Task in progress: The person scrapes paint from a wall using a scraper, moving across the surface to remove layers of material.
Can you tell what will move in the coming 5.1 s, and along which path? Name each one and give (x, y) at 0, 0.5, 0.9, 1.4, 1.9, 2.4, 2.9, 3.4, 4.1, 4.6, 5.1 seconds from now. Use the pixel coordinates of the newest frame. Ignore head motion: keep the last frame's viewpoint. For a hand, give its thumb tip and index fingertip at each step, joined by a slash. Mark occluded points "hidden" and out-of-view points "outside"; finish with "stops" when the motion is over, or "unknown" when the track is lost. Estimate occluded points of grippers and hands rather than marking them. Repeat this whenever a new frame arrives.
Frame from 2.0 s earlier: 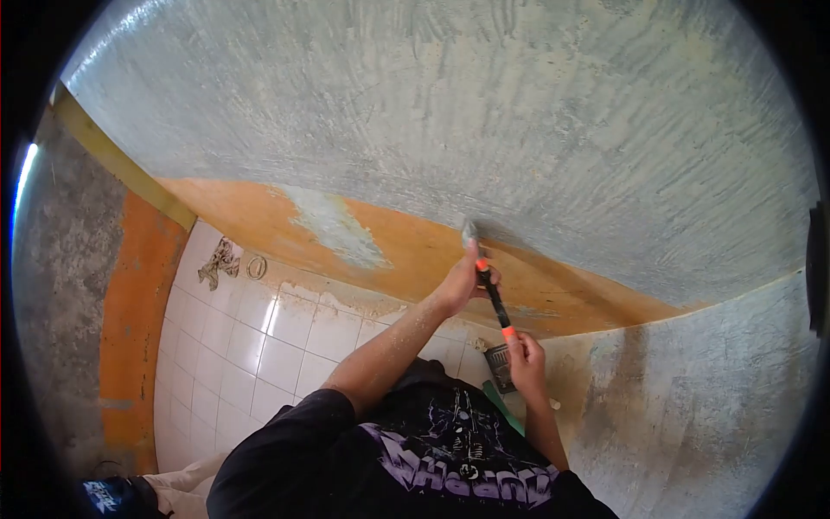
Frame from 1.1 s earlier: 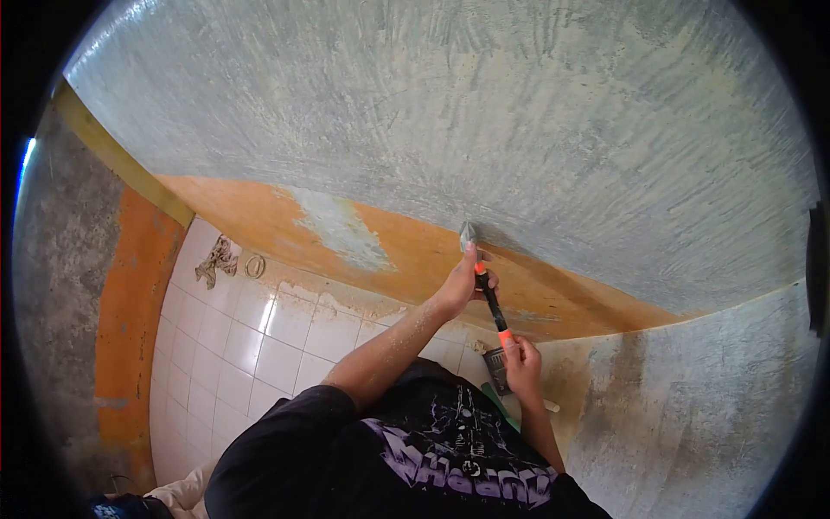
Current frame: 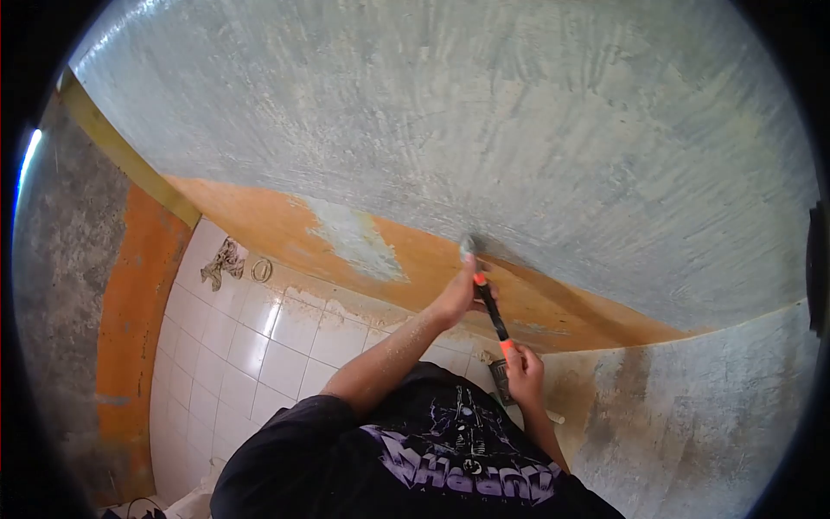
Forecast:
long paint scraper with black and orange handle: (489, 302) (486, 302) (467, 294) (426, 279) (483, 300) (458, 294) (414, 272) (386, 259) (389, 263) (357, 253) (345, 255)
left hand: (466, 254)/(488, 271) (460, 251)/(485, 271) (441, 243)/(468, 262) (394, 229)/(426, 244) (459, 247)/(483, 276) (434, 243)/(460, 275) (381, 224)/(412, 248) (353, 214)/(382, 233) (357, 218)/(384, 232) (331, 211)/(356, 224) (319, 206)/(339, 224)
right hand: (509, 348)/(505, 350) (506, 346)/(504, 348) (489, 340)/(489, 343) (453, 326)/(456, 328) (504, 348)/(498, 352) (477, 343)/(475, 346) (440, 319)/(443, 324) (415, 304)/(419, 310) (415, 316)/(420, 314) (377, 300)/(385, 300) (365, 305)/(370, 306)

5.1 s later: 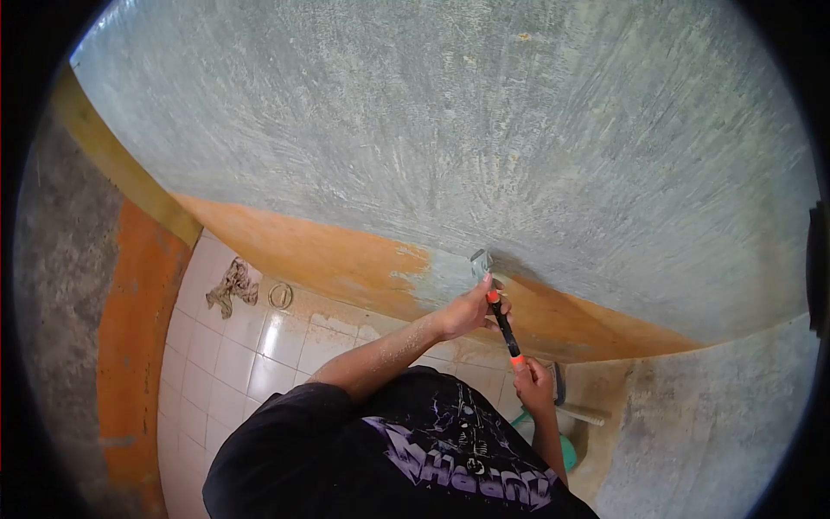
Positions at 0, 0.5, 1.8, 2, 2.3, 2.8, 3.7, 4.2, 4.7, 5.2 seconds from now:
long paint scraper with black and orange handle: (502, 320) (492, 321) (496, 316) (493, 316) (489, 313) (485, 313) (473, 310) (455, 301) (418, 288) (402, 284)
left hand: (486, 273)/(505, 292) (477, 271)/(493, 294) (472, 269)/(495, 283) (473, 268)/(493, 283) (467, 267)/(489, 281) (461, 266)/(484, 279) (450, 262)/(475, 275) (427, 254)/(454, 264) (385, 245)/(416, 251) (375, 241)/(404, 251)
right hand: (518, 364)/(513, 363) (507, 369)/(503, 367) (518, 363)/(520, 360) (512, 365)/(507, 366) (513, 361)/(509, 363) (505, 360)/(504, 361) (494, 357)/(493, 359) (480, 346)/(481, 348) (447, 332)/(453, 335) (431, 330)/(436, 334)

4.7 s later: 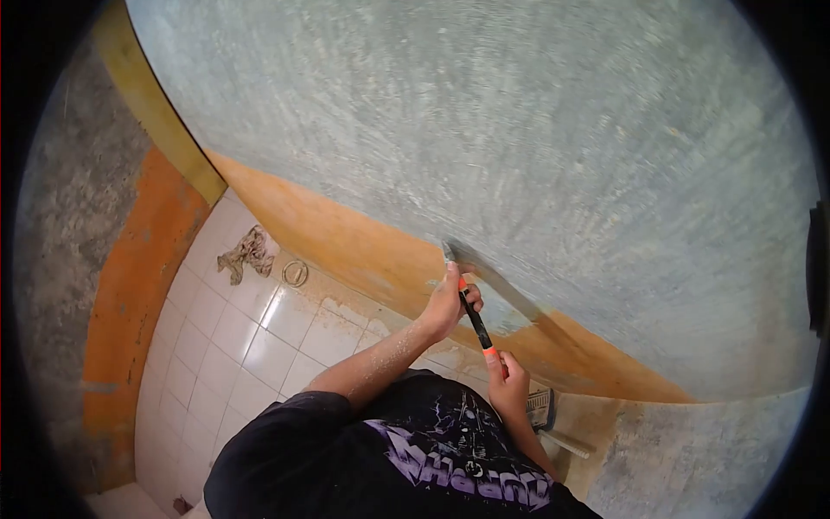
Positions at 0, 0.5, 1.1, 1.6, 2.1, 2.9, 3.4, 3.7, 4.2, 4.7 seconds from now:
long paint scraper with black and orange handle: (471, 309) (455, 301) (400, 270) (457, 311) (452, 309) (449, 306) (417, 288) (409, 283) (375, 265) (383, 279)
left hand: (449, 260)/(475, 271) (439, 254)/(462, 268) (372, 225)/(397, 239) (443, 262)/(456, 285) (440, 261)/(451, 282) (434, 255)/(448, 274) (404, 241)/(419, 258) (395, 236)/(410, 252) (359, 220)/(375, 235) (376, 236)/(385, 253)
right hand: (490, 355)/(492, 358) (475, 351)/(477, 355) (426, 319)/(425, 318) (470, 364)/(466, 357) (468, 362)/(466, 356) (463, 353)/(460, 349) (438, 341)/(439, 337) (429, 336)/(430, 332) (394, 317)/(396, 314) (395, 330)/(396, 325)

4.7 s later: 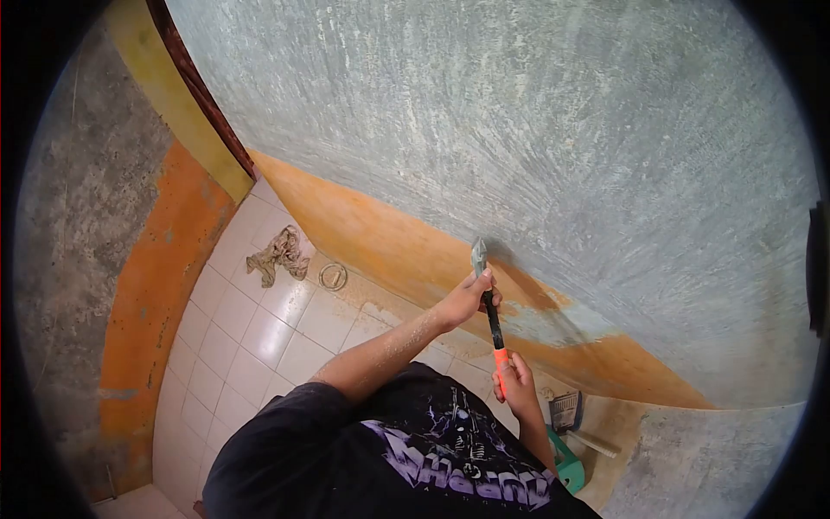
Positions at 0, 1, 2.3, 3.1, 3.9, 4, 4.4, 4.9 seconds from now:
long paint scraper with black and orange handle: (492, 311) (513, 315) (356, 223) (329, 219) (363, 241) (375, 246) (388, 252) (395, 255)
left hand: (488, 270)/(493, 286) (509, 278)/(511, 296) (344, 190)/(356, 210) (319, 184)/(330, 204) (353, 202)/(361, 222) (365, 208)/(373, 228) (380, 214)/(386, 233) (387, 217)/(394, 237)
right hand: (502, 361)/(498, 353) (526, 359)/(519, 358) (378, 264)/(381, 267) (343, 257)/(348, 259) (377, 286)/(378, 287) (390, 293)/(390, 294) (402, 300)/(402, 302) (409, 301)/(411, 303)

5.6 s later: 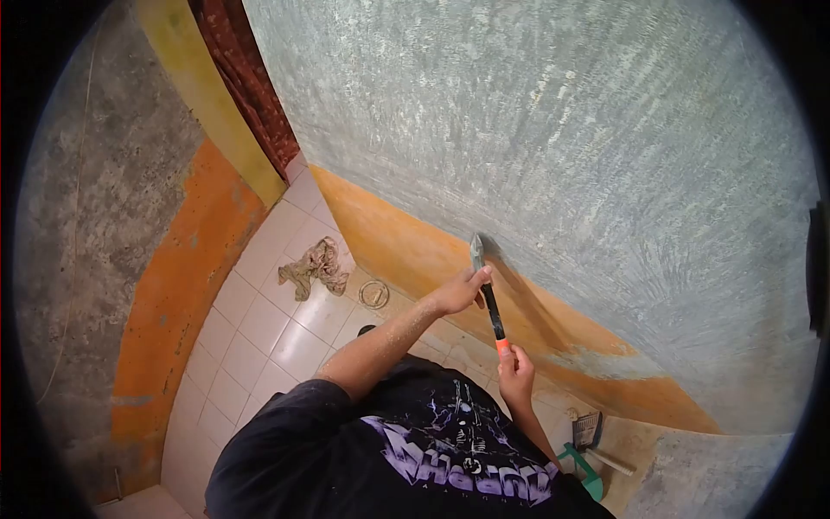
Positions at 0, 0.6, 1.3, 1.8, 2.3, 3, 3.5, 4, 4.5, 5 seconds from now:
long paint scraper with black and orange handle: (490, 302) (475, 300) (500, 313) (502, 316) (498, 312) (485, 304) (460, 288) (429, 269) (407, 260) (347, 214)
left hand: (491, 267)/(489, 284) (475, 265)/(472, 283) (502, 281)/(499, 294) (505, 284)/(503, 298) (498, 279)/(496, 294) (483, 270)/(485, 287) (457, 256)/(462, 273) (424, 237)/(431, 256) (404, 227)/(411, 245) (341, 184)/(350, 200)
right hand: (506, 349)/(502, 350) (484, 349)/(484, 350) (508, 362)/(503, 364) (508, 364)/(506, 365) (509, 358)/(505, 360) (496, 352)/(493, 355) (473, 338)/(472, 342) (443, 313)/(446, 320) (416, 306)/(419, 312) (361, 249)/(368, 256)

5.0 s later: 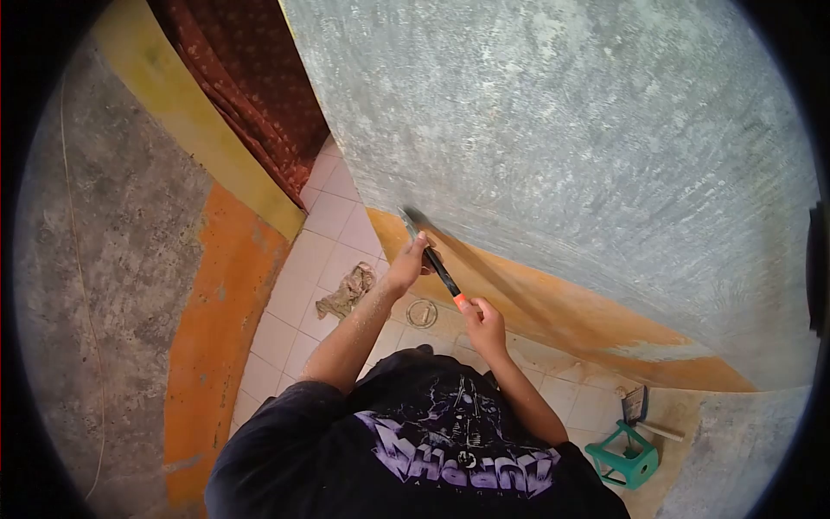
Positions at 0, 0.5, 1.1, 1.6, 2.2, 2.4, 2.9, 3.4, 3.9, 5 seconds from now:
long paint scraper with black and orange handle: (437, 266) (490, 306) (504, 302) (474, 290) (481, 297) (481, 294) (478, 295) (466, 288) (444, 279) (415, 269)
left hand: (424, 234)/(434, 249) (485, 275)/(489, 287) (497, 275)/(501, 282) (467, 261)/(474, 270) (476, 269)/(478, 278) (478, 268)/(479, 278) (475, 267)/(474, 278) (460, 259)/(462, 271) (437, 250)/(441, 263) (411, 241)/(417, 255)
right hand: (464, 303)/(467, 306) (504, 349)/(500, 351) (519, 339)/(515, 343) (490, 331)/(487, 335) (494, 339)/(491, 340) (495, 336)/(492, 339) (492, 336)/(488, 341) (482, 328)/(480, 333) (461, 321)/(460, 326) (430, 312)/(430, 322)

